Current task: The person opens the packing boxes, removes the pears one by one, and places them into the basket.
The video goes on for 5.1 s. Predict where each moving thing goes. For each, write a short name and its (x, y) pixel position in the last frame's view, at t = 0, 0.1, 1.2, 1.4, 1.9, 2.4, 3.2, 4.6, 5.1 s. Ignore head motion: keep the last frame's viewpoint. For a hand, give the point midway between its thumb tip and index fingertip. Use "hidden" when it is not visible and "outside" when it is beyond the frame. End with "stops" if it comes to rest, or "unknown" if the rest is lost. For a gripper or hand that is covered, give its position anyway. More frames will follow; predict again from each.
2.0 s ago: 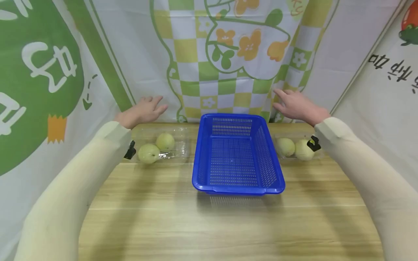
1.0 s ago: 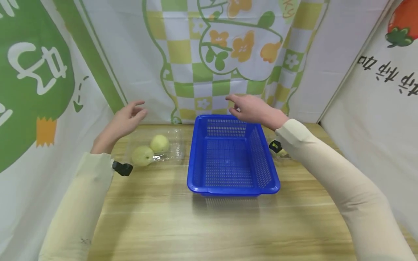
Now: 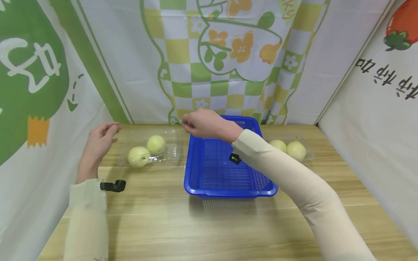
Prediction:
left hand: (114, 124) (113, 127) (119, 141) (120, 141) (122, 141) (120, 143) (120, 143) (122, 149) (123, 148)
right hand: (183, 127) (176, 128) (144, 150) (145, 153) (144, 158) (139, 161) (143, 161) (133, 161) (129, 159)

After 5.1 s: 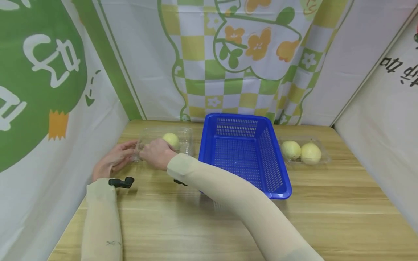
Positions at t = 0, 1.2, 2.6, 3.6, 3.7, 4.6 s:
clear plastic clamshell box: (165, 144) (166, 146) (164, 150) stops
left hand: (136, 144) (136, 147) (134, 152) (131, 158) (131, 158) (128, 160)
right hand: (142, 155) (144, 160) (145, 133) (154, 113) (156, 113) (174, 113)

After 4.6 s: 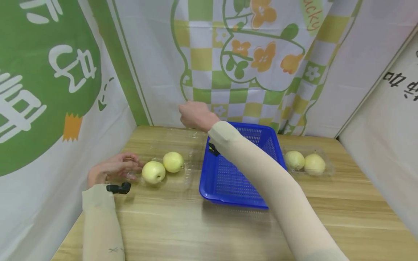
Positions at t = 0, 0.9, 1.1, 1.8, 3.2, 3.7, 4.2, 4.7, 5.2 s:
left hand: (135, 164) (135, 163) (135, 163) (135, 155) (146, 150) (153, 154) (160, 160) (161, 165) (163, 169)
right hand: (181, 119) (205, 120) (211, 120) (230, 126) (253, 140) (261, 145) (264, 148) stops

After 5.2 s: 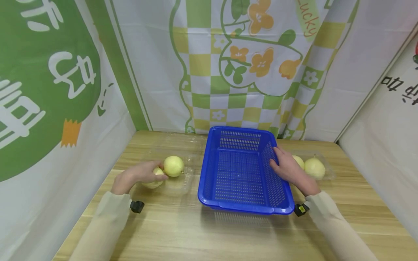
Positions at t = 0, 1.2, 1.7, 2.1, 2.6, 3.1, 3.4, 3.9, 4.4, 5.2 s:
pale yellow pear: (153, 178) (154, 177) (152, 173) (152, 170) (153, 163) (154, 157) (157, 152) (168, 142) (183, 140) (203, 135)
left hand: (162, 174) (163, 175) (161, 168) (159, 167) (158, 161) (160, 156) (162, 152) (174, 141) (189, 137) (207, 134)

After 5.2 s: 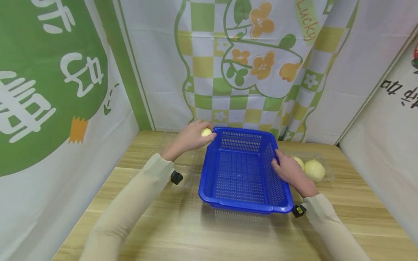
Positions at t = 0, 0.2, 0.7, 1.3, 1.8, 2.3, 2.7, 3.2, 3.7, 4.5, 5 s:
pale yellow pear: (204, 134) (209, 131) (219, 132) (231, 134) (237, 137) (240, 141) (243, 145) (249, 149) (252, 154) (254, 160) (252, 162)
left hand: (209, 134) (212, 130) (222, 130) (232, 132) (238, 136) (243, 137) (244, 142) (250, 146) (254, 152) (256, 158) (255, 158)

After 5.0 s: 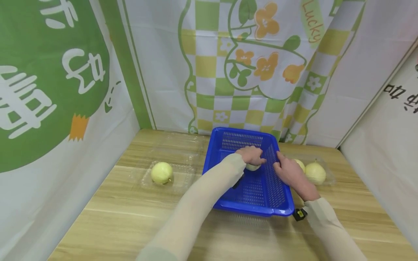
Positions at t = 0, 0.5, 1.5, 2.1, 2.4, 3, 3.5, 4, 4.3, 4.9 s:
left hand: (256, 159) (256, 159) (252, 152) (249, 147) (247, 140) (241, 135) (232, 137) (220, 141) (210, 142) (193, 144)

